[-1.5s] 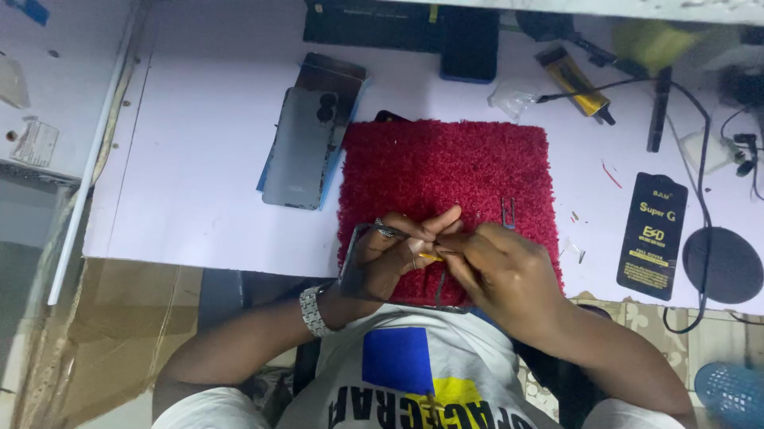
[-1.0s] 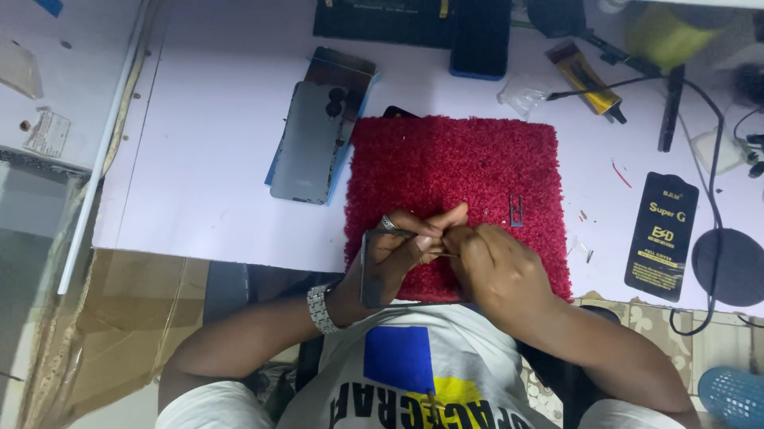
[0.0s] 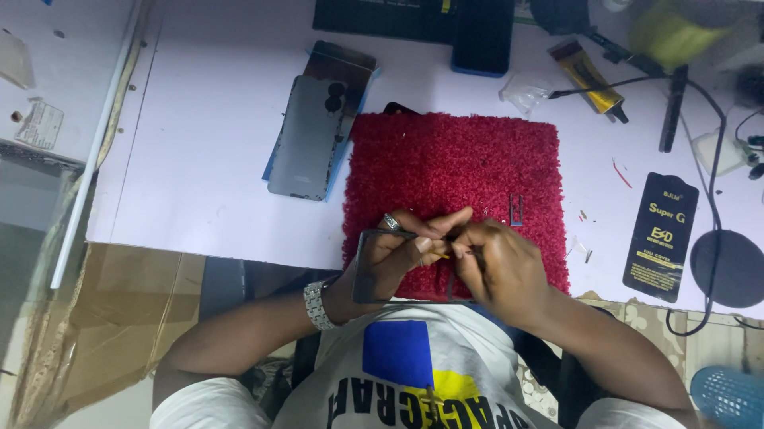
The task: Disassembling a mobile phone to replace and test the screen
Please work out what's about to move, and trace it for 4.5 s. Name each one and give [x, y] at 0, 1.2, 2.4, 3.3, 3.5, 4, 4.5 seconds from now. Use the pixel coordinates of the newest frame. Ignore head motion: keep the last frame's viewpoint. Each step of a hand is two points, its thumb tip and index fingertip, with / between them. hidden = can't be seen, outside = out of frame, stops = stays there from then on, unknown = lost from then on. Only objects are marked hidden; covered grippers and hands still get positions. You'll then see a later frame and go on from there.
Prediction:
dark phone mid-frame with orange flex cable: [409, 268] [509, 252] [415, 192] [416, 199] stops
green-handled screwdriver: [454, 256] [510, 211] hidden [443, 291] [436, 288] [443, 290] [431, 292]
left hand: [432, 234]/[439, 234] [447, 267]/[464, 257] [351, 219]/[465, 203] [364, 212]/[460, 226] [369, 212]/[457, 227] [364, 207]/[465, 216] [368, 209]/[459, 216]
right hand: [457, 246]/[462, 243] [553, 197]/[525, 210] [472, 314]/[450, 284] [430, 298]/[409, 281] [423, 290]/[404, 274] [433, 299]/[421, 294] [417, 300]/[408, 295]

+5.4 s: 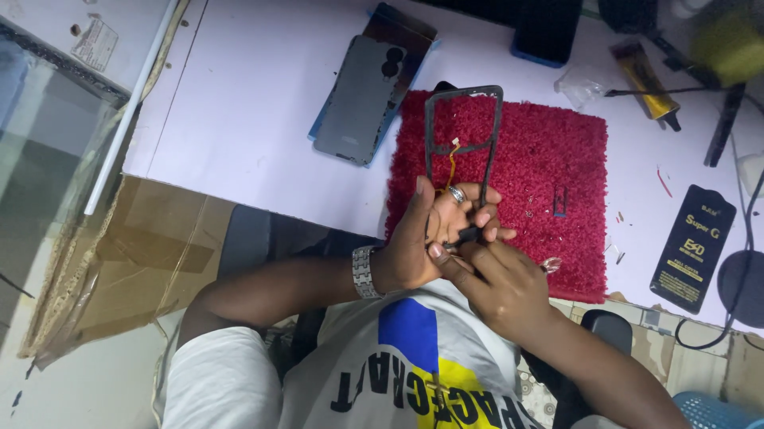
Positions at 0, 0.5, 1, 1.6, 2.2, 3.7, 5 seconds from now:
dark phone mid-frame with orange flex cable: [461, 168] [465, 171] [459, 167] [463, 172] [477, 179] [469, 129] [458, 131]
green-handled screwdriver: [466, 263] [475, 267] [460, 275] [444, 284] hidden [525, 240] [499, 227]
left hand: [416, 177]/[499, 197] [418, 176]/[501, 201] [407, 178]/[503, 190] [416, 188]/[500, 196] [435, 202]/[504, 210] [471, 199]/[493, 194] [471, 196]/[494, 192]
right hand: [455, 268]/[437, 261] [460, 271]/[448, 266] [462, 260]/[455, 237] [438, 260]/[449, 258] [469, 254]/[470, 250] [511, 249]/[499, 220] [499, 231]/[495, 228]

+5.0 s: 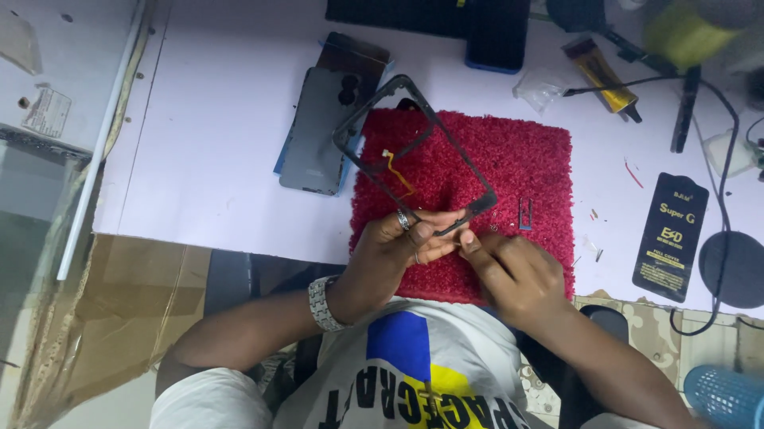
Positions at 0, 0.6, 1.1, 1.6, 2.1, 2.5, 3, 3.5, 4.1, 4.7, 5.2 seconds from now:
dark phone mid-frame with orange flex cable: [414, 156] [412, 158] [398, 160] [403, 182] [430, 193] [424, 177] [430, 166] [448, 163] [404, 165] stops
green-handled screwdriver: [468, 245] [459, 238] [465, 241] [470, 271] [457, 278] [492, 280] [582, 244] [540, 222] [473, 237] [460, 234] [456, 232]
left hand: [435, 219]/[459, 211] [430, 218]/[455, 208] [429, 218]/[453, 205] [446, 237]/[462, 219] [452, 239]/[464, 221] [448, 242]/[464, 232] [448, 239]/[478, 231] [439, 232]/[452, 214] [424, 217]/[444, 216] [429, 219]/[450, 219] [431, 218]/[449, 216]
right hand: [468, 250]/[464, 247] [461, 250]/[462, 240] [467, 245]/[468, 240] [450, 248]/[447, 238] [452, 259]/[458, 247] [474, 249]/[481, 249] [528, 220]/[539, 199] [509, 221]/[502, 218] [476, 239]/[467, 229] [462, 237]/[476, 245] [459, 234]/[471, 240]

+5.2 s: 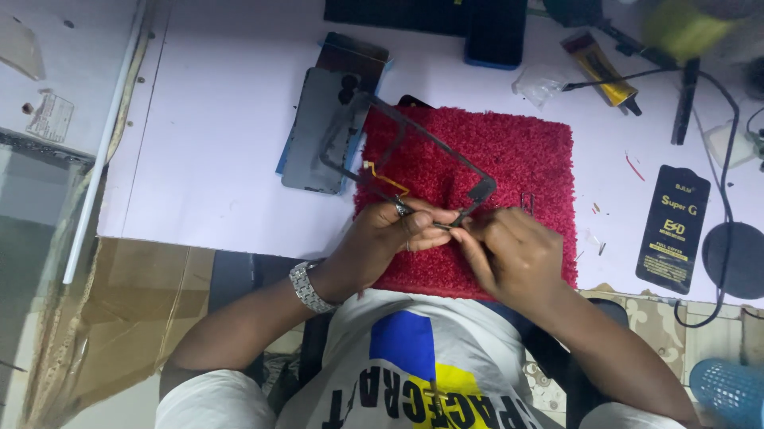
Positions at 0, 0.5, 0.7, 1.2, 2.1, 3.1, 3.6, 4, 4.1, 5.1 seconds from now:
dark phone mid-frame with orange flex cable: [407, 161] [411, 163] [414, 170] [412, 162] [409, 164] [421, 180] [433, 166] [449, 155] [454, 156] [458, 159]
green-handled screwdriver: [456, 228] [452, 231] [452, 233] [453, 234] [455, 233] [460, 246] [444, 264] [474, 251] [476, 250] [506, 251]
left hand: [431, 214]/[449, 212] [432, 216]/[453, 216] [436, 220]/[455, 220] [432, 215]/[450, 214] [435, 218]/[454, 215] [439, 226]/[459, 201] [452, 232]/[468, 212] [454, 244]/[452, 236] [454, 242]/[453, 235] [447, 239]/[447, 236]
right hand: [460, 229]/[472, 235] [457, 233]/[480, 249] [455, 233]/[474, 247] [456, 238]/[471, 244] [453, 237]/[477, 248] [450, 236]/[447, 230] [444, 253]/[464, 244] [455, 243]/[458, 233] [457, 242]/[459, 234] [468, 241]/[473, 230]

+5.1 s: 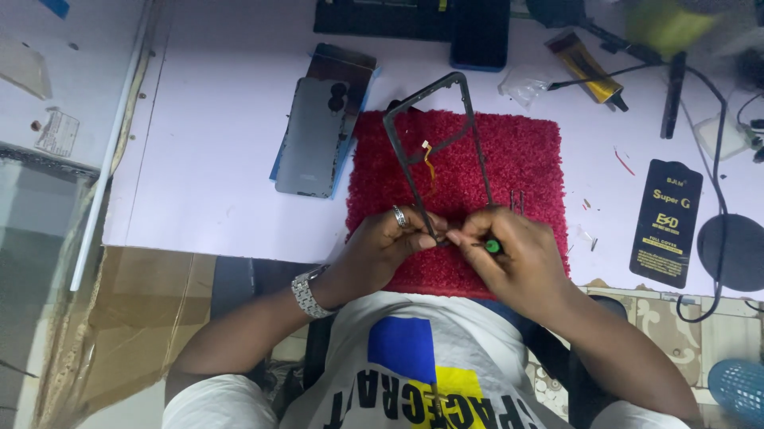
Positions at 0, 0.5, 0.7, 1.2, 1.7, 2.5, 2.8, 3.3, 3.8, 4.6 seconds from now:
dark phone mid-frame with orange flex cable: [442, 158] [441, 171] [436, 202] [438, 198] [440, 202] [432, 195] [441, 198] [425, 182] [430, 196] [426, 187]
green-handled screwdriver: [491, 247] [515, 215] [504, 219] [488, 255] [468, 246] [499, 254] [548, 203] [450, 231] [443, 226] [446, 225]
left hand: [435, 237]/[435, 235] [441, 245]/[445, 244] [429, 234]/[448, 226] [424, 221]/[435, 218] [433, 223]/[441, 217] [426, 220]/[434, 221] [426, 226]/[445, 214] [413, 211]/[423, 210] stops
right hand: [454, 239]/[458, 227] [480, 201]/[477, 176] [490, 205]/[481, 186] [466, 231]/[464, 226] [447, 235]/[447, 229] [480, 233]/[483, 223] [547, 204]/[574, 168] [470, 243]/[450, 214] [468, 249]/[448, 215] [470, 242]/[448, 214]

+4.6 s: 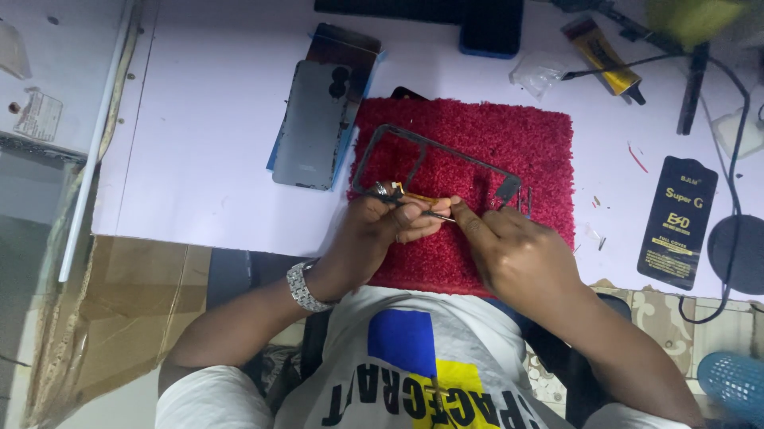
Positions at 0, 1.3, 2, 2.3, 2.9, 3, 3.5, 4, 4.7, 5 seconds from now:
dark phone mid-frame with orange flex cable: [434, 181] [434, 176] [436, 179] [435, 179] [436, 178] [435, 179] [438, 177] [449, 193] [432, 176] [432, 176]
green-handled screwdriver: [454, 220] [451, 216] [447, 218] [443, 218] [454, 219] [451, 219] [455, 216] [434, 234] [466, 240] [548, 226]
left hand: [419, 203]/[432, 205] [403, 188]/[418, 195] [416, 195]/[426, 203] [417, 198]/[422, 204] [416, 196]/[421, 204] [416, 198]/[420, 204] [418, 199]/[429, 207] [429, 209]/[433, 168] [411, 198]/[428, 167] [411, 206]/[430, 169]
right hand: [479, 239]/[456, 209] [476, 230]/[463, 212] [475, 233]/[460, 210] [472, 232]/[459, 209] [469, 228]/[463, 210] [473, 229]/[464, 212] [465, 223]/[464, 206] [432, 232]/[446, 236] [442, 228]/[443, 221] [544, 230]/[516, 205]

